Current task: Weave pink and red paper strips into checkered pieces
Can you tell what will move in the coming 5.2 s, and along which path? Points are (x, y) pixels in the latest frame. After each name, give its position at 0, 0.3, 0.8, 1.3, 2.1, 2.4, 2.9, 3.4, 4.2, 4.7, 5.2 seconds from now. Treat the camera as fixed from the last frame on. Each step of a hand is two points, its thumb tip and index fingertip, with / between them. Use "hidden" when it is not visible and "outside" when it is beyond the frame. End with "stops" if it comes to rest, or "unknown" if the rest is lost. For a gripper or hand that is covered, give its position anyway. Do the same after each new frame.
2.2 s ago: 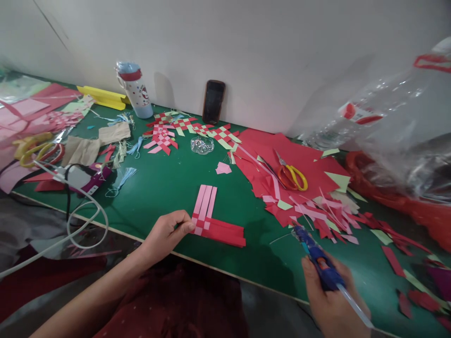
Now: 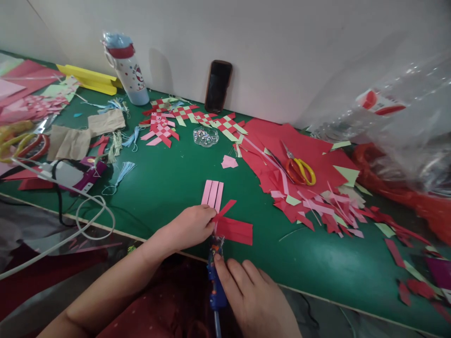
blue hot glue gun: (217, 274) (214, 274) (220, 282) (321, 263) (342, 251) stops
left hand: (211, 220)/(210, 227) (211, 220)/(210, 226) (211, 221)/(211, 226) (212, 224)/(215, 229) (211, 223)/(213, 230) (209, 224)/(213, 229) (207, 226)/(212, 228) (201, 227)/(206, 228) (202, 240)/(206, 220) (209, 243)/(215, 221) (215, 242)/(221, 215)
right hand: (234, 279)/(217, 256) (226, 284)/(213, 260) (237, 286)/(219, 261) (318, 276)/(329, 250) (313, 258)/(306, 233) (236, 247)/(228, 231) (217, 248)/(216, 233) (217, 247)/(216, 231) (213, 234)/(215, 218) (239, 245)/(236, 227) (223, 250)/(224, 226)

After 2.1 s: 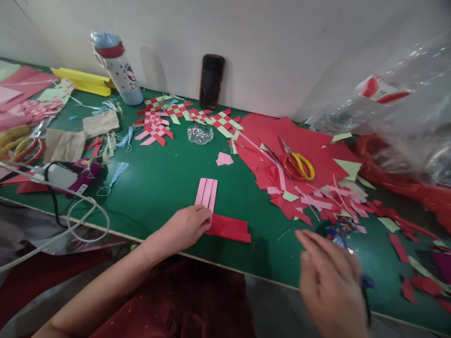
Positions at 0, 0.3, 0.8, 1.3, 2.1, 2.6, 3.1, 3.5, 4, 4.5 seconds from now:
left hand: (205, 221)/(207, 228) (203, 222)/(207, 227) (202, 224)/(207, 226) (194, 225)/(199, 226) (196, 239)/(200, 218) (203, 241)/(209, 219) (209, 240)/(215, 213) (207, 243)/(215, 222) (204, 244)/(211, 225) (185, 258)/(196, 234)
right hand: (307, 255)/(300, 229) (229, 244)/(221, 229) (211, 246)/(211, 231) (211, 245)/(210, 229) (206, 232)/(210, 216) (233, 243)/(230, 224) (218, 248)/(219, 223) (218, 247)/(218, 223) (219, 246)/(219, 224) (210, 251)/(210, 228)

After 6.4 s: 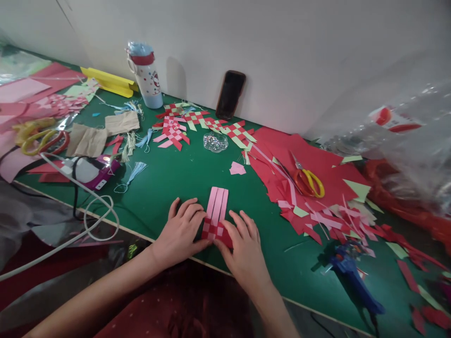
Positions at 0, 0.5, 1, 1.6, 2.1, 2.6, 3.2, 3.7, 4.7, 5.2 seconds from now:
blue hot glue gun: (349, 267) (349, 267) (349, 267) (349, 267) (351, 271) (343, 274) (330, 278) (259, 246) (250, 244) (250, 243)
pink and red woven paper piece: (218, 226) (219, 226) (220, 226) (225, 231) (226, 232) (225, 231) (227, 230) (225, 228) stops
left hand: (210, 235)/(207, 218) (211, 238)/(208, 218) (216, 234)/(222, 223) (218, 232)/(223, 225) (212, 224)/(218, 223) (222, 227)/(228, 225) (220, 225)/(223, 230) (213, 226)/(220, 234) stops
right hand: (219, 237)/(222, 222) (222, 237)/(225, 221) (224, 242)/(222, 228) (293, 265)/(291, 247) (353, 282)/(359, 264) unknown

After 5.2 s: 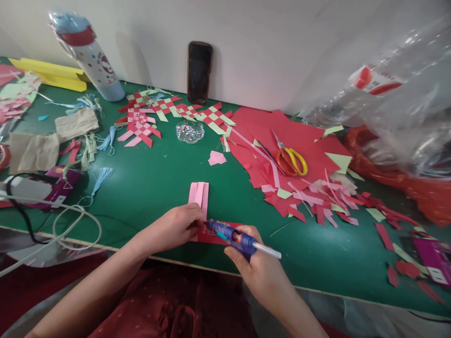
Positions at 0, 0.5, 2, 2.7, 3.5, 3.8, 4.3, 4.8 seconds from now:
blue hot glue gun: (231, 237) (321, 231) (308, 229) stops
left hand: (196, 225)/(199, 231) (200, 226)/(205, 220) (188, 239)/(195, 228) (193, 242)/(200, 227) (181, 243)/(191, 233) (179, 251)/(189, 238) (183, 254)/(189, 237) (183, 250)/(187, 230)
right hand: (231, 243)/(232, 233) (303, 237)/(321, 217) (210, 231)/(203, 221) (221, 233)/(215, 218) (208, 253)/(202, 236) (204, 248)/(198, 235) (205, 241)/(201, 228) (219, 252)/(219, 230)

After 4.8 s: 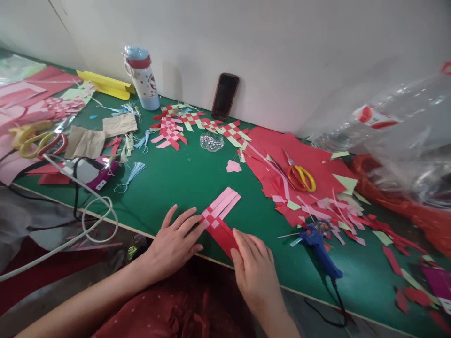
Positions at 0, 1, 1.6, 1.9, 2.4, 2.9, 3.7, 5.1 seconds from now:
blue hot glue gun: (316, 242) (316, 242) (316, 242) (316, 242) (316, 242) (316, 242) (316, 242) (370, 252)
left hand: (201, 243)/(206, 226) (217, 245)/(225, 219) (208, 243)/(219, 217) (198, 246)/(209, 218) (212, 225)/(220, 209) (210, 216)/(215, 210) (215, 217)/(219, 215) (210, 215)/(216, 221)
right hand: (235, 248)/(235, 229) (233, 219)/(229, 205) (233, 220)/(230, 205) (229, 226)/(226, 209) (227, 223)/(225, 206) (241, 222)/(239, 205) (250, 220)/(246, 216) (340, 254)/(338, 247)

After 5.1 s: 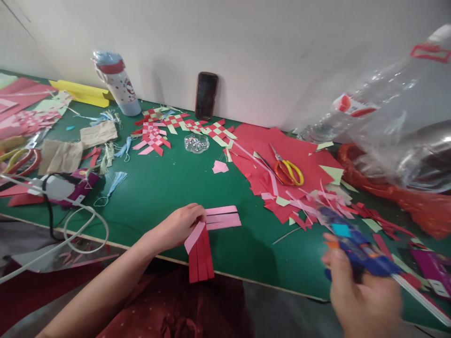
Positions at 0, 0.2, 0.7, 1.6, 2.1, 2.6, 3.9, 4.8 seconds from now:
blue hot glue gun: (354, 244) (262, 239) (260, 229) (303, 260) (367, 303) outside (284, 254) (229, 229)
pink and red woven paper piece: (204, 231) (203, 232) (203, 231) (204, 249) (204, 249) (204, 249) (204, 233) (201, 232)
small red paper scrap: hidden (225, 218) (226, 212) (245, 216) (256, 222) (310, 237) stops
left hand: (195, 220)/(202, 226) (195, 220)/(201, 226) (195, 222)/(200, 225) (240, 224)/(237, 227) (272, 232)/(261, 236) (337, 224)/(329, 223) (200, 220)/(206, 221) (194, 219)/(200, 223)
right hand: (325, 249)/(324, 241) (269, 249)/(259, 245) (263, 237)/(255, 237) (309, 272)/(289, 262) (373, 319)/(347, 301) outside (285, 265)/(272, 257) (231, 237)/(229, 231)

